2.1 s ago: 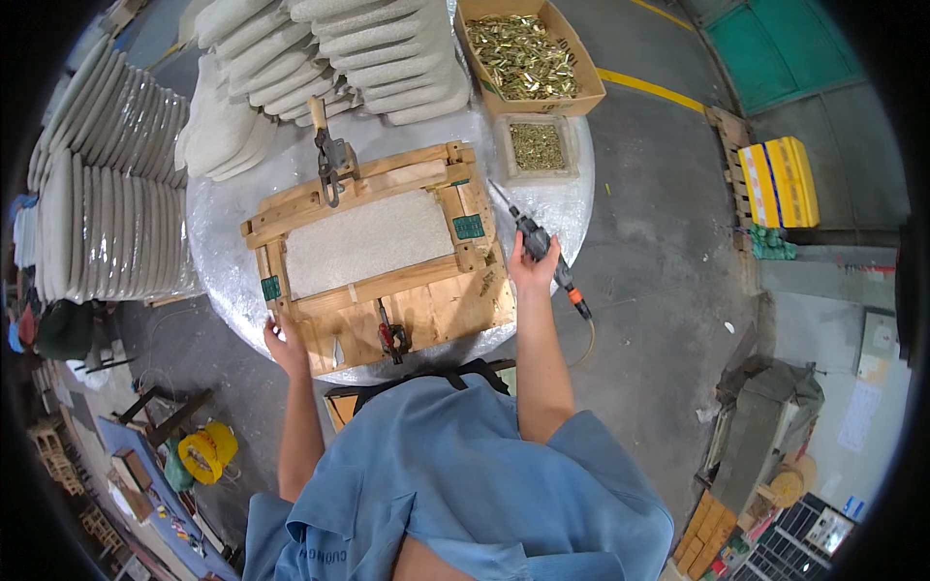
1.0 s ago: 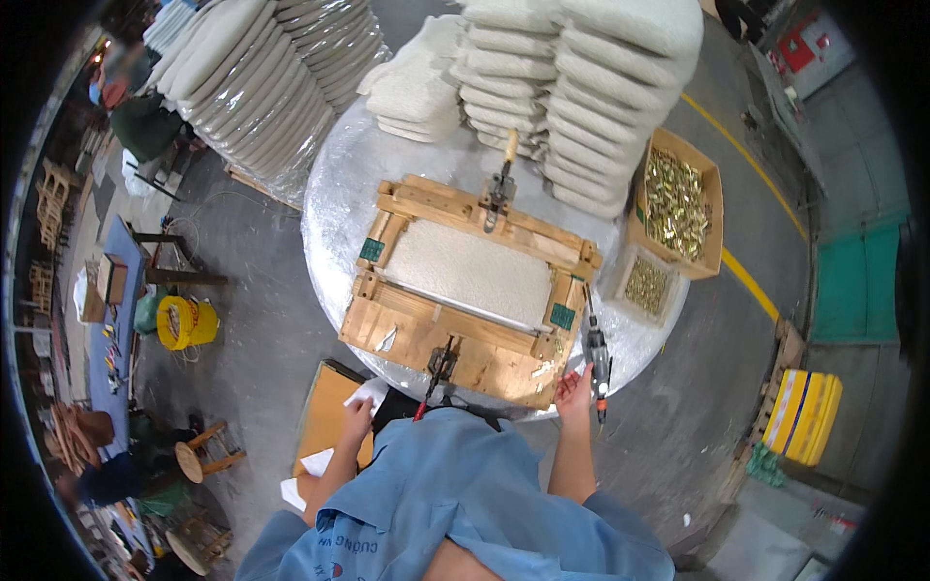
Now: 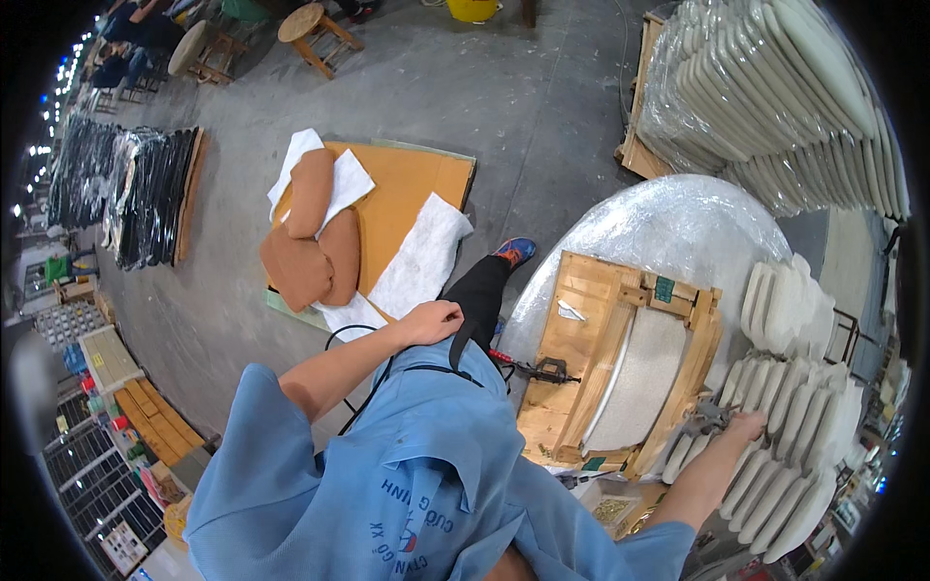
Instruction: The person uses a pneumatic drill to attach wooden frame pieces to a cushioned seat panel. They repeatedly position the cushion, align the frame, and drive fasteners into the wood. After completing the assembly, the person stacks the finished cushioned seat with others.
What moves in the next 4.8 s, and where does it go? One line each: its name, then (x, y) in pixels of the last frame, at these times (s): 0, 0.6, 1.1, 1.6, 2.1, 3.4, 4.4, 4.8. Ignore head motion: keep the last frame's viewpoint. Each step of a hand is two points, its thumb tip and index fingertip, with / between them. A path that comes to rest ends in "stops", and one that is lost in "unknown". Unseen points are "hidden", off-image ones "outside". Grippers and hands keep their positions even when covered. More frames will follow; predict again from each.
beige cushioned seat panel: (639, 381) (639, 381) (639, 381) (644, 354) (644, 367) (632, 375) stops
wooden jig top frame: (689, 381) (694, 379) (579, 328) (525, 279) (546, 301) (551, 290) (580, 286) (586, 306)
left hand: (461, 324)/(460, 318) (536, 276)/(542, 276) (598, 358)/(603, 353) (552, 250)/(559, 266) (568, 279)/(575, 292) (579, 281)/(585, 285) (604, 275)/(602, 272) (608, 298)/(609, 302)
right hand: (770, 404)/(757, 402) (662, 434)/(688, 446) (536, 401)/(560, 390) (668, 401)/(673, 406) (663, 416)/(667, 417) (648, 416)/(655, 424) (670, 431)/(657, 432) (654, 419)/(653, 423)

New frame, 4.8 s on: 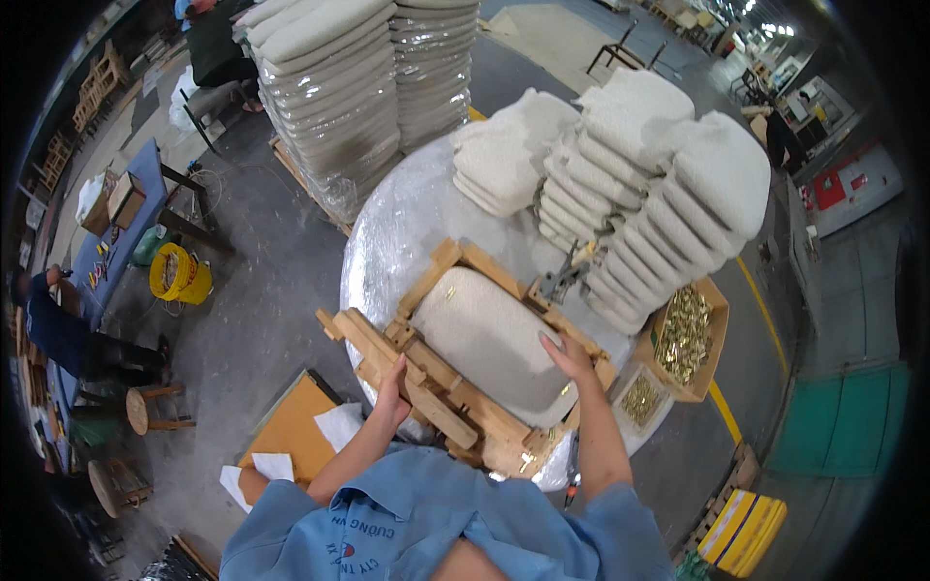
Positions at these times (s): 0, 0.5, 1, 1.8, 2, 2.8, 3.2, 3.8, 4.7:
beige cushioned seat panel: (494, 344) (546, 386) (530, 415) (236, 236) (284, 238) (394, 129) (489, 136) (514, 160) (514, 160)
wooden jig top frame: (403, 378) (433, 370) (452, 314) (486, 354) stops
left hand: (403, 357)/(415, 353) (431, 356)/(427, 350) (472, 343)/(471, 349) (182, 232)/(222, 205) (238, 192)/(262, 201) (362, 109)/(371, 106) (467, 108)/(478, 117) (461, 142)/(458, 141) (436, 165)/(432, 165)
right hand: (543, 340)/(556, 336) (586, 448)/(607, 439) (546, 484)/(561, 474) (343, 244)/(350, 224) (307, 196)/(313, 194) (394, 175)/(422, 185) (463, 168)/(476, 195) (473, 78)/(487, 84) (470, 12)/(468, 12)

